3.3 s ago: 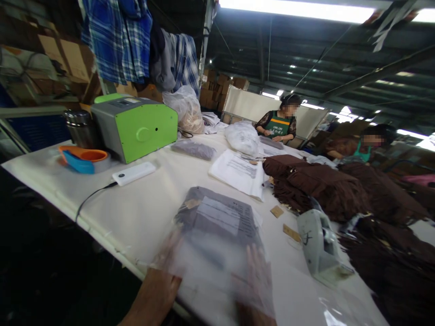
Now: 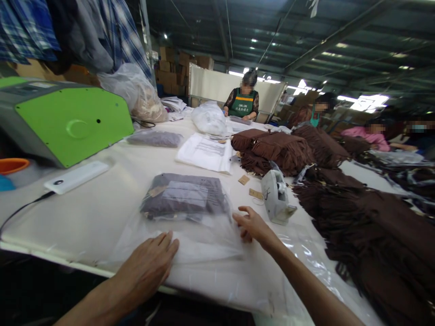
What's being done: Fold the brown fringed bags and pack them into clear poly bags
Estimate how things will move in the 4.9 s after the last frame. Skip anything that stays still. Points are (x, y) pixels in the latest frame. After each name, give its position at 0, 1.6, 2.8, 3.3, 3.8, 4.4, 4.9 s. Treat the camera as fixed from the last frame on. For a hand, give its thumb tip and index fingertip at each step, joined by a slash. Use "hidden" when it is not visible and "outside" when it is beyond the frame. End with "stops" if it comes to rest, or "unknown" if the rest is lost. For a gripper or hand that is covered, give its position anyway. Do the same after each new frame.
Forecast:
clear poly bag: (185, 217) (185, 205) (177, 200) (184, 205) (183, 206) (176, 200) (178, 201)
left hand: (162, 260)/(177, 245) (141, 194)/(144, 192) (187, 224)/(196, 209) (195, 235)/(196, 208) (195, 236)/(196, 209) (198, 233)/(196, 210) (197, 232)/(196, 209)
right hand: (236, 219)/(238, 213) (225, 212)/(229, 218) (299, 200)/(297, 209) (236, 225)/(237, 229) (205, 203)/(200, 192) (279, 192)/(283, 201) (290, 211)/(290, 218)

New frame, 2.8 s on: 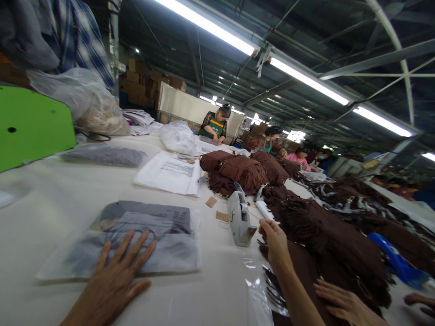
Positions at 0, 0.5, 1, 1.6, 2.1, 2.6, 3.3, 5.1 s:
clear poly bag: (129, 239) (139, 244) (137, 245) (128, 240) (131, 240) (151, 247) (139, 250) (109, 137)
folded brown fringed bag: (136, 235) (142, 240) (139, 242) (133, 237) (135, 236) (150, 242) (141, 247) (115, 135)
left hand: (140, 271)/(154, 247) (151, 284)/(155, 246) (151, 286)/(154, 247) (155, 281)/(155, 248) (154, 280)/(155, 247) (149, 288)/(154, 246) (152, 286)/(154, 247) unknown
right hand: (257, 220)/(256, 228) (201, 261)/(202, 265) (167, 236)/(161, 223) (241, 213)/(245, 221) (251, 232)/(252, 238) (178, 249)/(185, 258) (98, 240)/(95, 215) (117, 136)/(114, 139)

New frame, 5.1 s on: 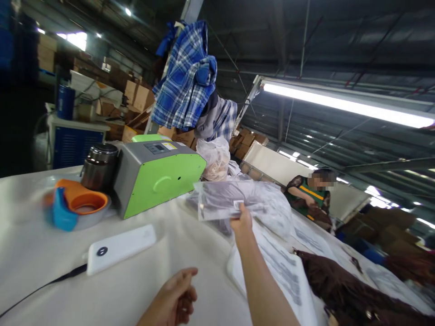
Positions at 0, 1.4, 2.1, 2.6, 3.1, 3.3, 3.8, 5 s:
clear poly bag: (230, 199) (220, 212) stops
folded brown fringed bag: (232, 197) (221, 211) stops
brown fringed bag with strap: (353, 290) outside outside hidden hidden hidden outside hidden
right hand: (237, 201)/(232, 201) outside outside unknown

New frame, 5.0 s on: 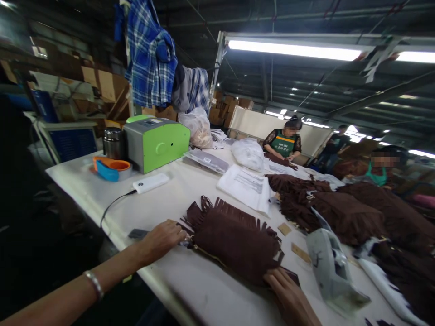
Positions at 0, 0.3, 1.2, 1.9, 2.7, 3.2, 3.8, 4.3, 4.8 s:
brown fringed bag with strap: (235, 243) (234, 247) (238, 246) (239, 248) (231, 240) (213, 238) (239, 249) (240, 243) (239, 242)
left hand: (179, 235)/(182, 240) (161, 259)/(176, 247) (204, 199)/(202, 201) (201, 252)/(203, 252) (181, 216)/(175, 219) (183, 221)/(180, 219) (220, 234)/(218, 229) (183, 232)/(195, 224) (183, 240)/(187, 240)
right hand: (274, 285)/(261, 282) (270, 301)/(259, 283) (201, 240)/(204, 222) (211, 253)/(210, 246) (200, 241)/(199, 223) (190, 214)/(185, 209) (219, 226)/(222, 230) (216, 245)/(208, 232) (217, 283)/(206, 248)

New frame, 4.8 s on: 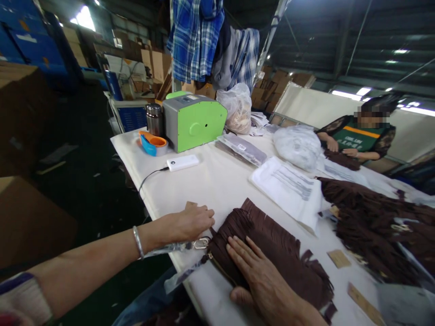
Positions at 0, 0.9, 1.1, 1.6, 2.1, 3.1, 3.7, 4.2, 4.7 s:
brown fringed bag with strap: (268, 258) (271, 268) (271, 269) (270, 266) (271, 266) (249, 232) (247, 232) (253, 232) (248, 233)
left hand: (203, 228)/(207, 230) (234, 243)/(239, 238) (198, 231)/(205, 230) (195, 230)/(197, 232) (238, 244)/(243, 240) (246, 221)/(247, 202) (267, 281)/(284, 281) (264, 272)/(286, 279) (258, 241)/(264, 223)
right hand: (234, 295)/(226, 248) (259, 286)/(254, 264) (250, 272)/(243, 264) (235, 243)/(232, 246) (259, 271)/(252, 270) (241, 249)/(257, 226) outside (341, 286)/(296, 254) (313, 252)/(293, 237)

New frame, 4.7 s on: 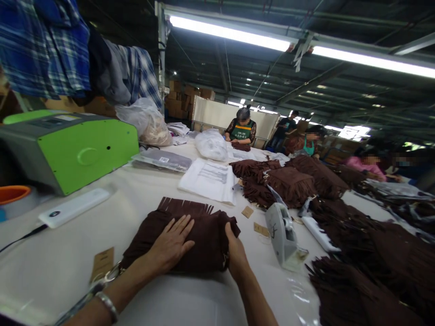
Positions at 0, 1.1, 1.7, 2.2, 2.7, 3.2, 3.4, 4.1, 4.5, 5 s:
brown fringed bag with strap: (184, 240) (182, 253) (181, 252) (181, 253) (176, 248) (176, 261) (174, 265) stops
left hand: (193, 240)/(195, 221) (185, 250)/(197, 233) (181, 253)/(194, 229) (161, 200)/(160, 200) (186, 215)/(185, 207) (177, 237)/(175, 240) (167, 259)/(163, 261) (151, 247)/(157, 249) (161, 257)/(166, 252) (150, 255)/(157, 256)
right hand: (224, 221)/(216, 218) (222, 230)/(218, 219) (189, 243)/(191, 223) (216, 203)/(216, 209) (190, 214)/(195, 211) (190, 243)/(193, 247) (189, 267)/(190, 269) (191, 247)/(177, 243) (177, 260)/(173, 265) (180, 249)/(178, 258)

